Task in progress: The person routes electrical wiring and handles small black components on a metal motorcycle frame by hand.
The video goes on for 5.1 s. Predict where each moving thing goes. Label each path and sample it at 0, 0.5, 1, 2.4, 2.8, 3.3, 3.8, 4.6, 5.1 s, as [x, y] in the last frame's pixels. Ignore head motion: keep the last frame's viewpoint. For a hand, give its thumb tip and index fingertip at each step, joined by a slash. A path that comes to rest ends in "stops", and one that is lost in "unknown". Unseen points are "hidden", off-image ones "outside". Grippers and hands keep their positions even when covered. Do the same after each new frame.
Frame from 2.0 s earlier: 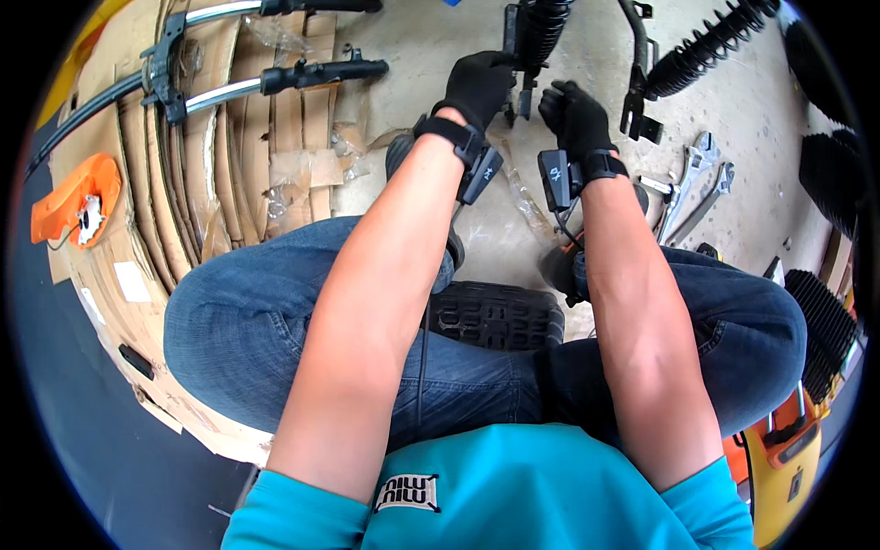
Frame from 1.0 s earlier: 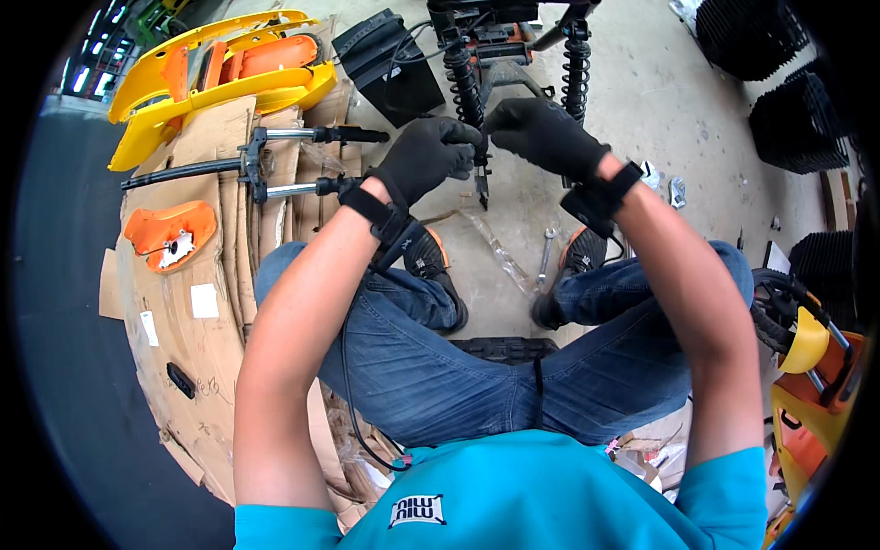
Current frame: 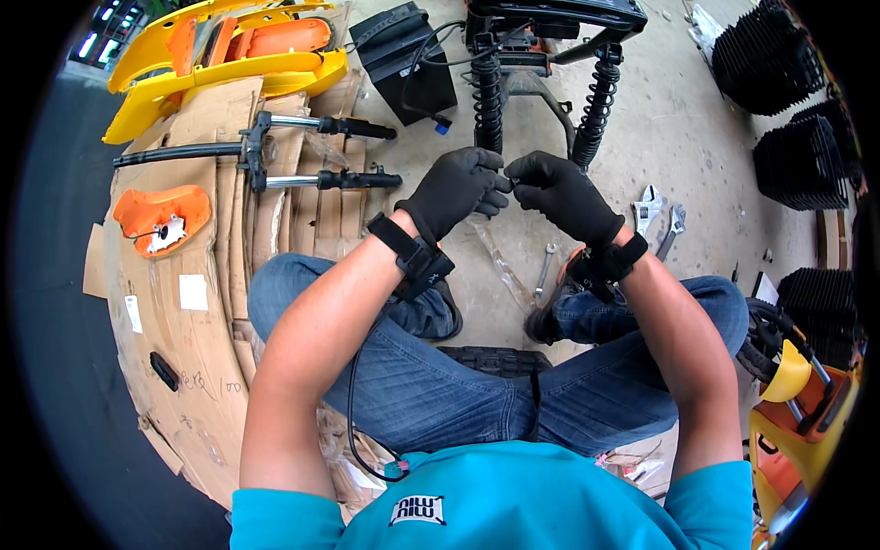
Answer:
small black nut: [513, 181] [507, 181] hidden [497, 170] stops
left hand: [497, 174]/[502, 168] [497, 173]/[503, 168] [482, 189]/[461, 167] [485, 195]/[479, 169] stops
right hand: [518, 191]/[514, 179] [515, 188]/[507, 175] [525, 178]/[522, 169] [499, 170]/[497, 166] [497, 170]/[496, 167] [499, 171]/[499, 164] [503, 173]/[501, 165] [502, 169]/[500, 169] [501, 165]/[503, 179]

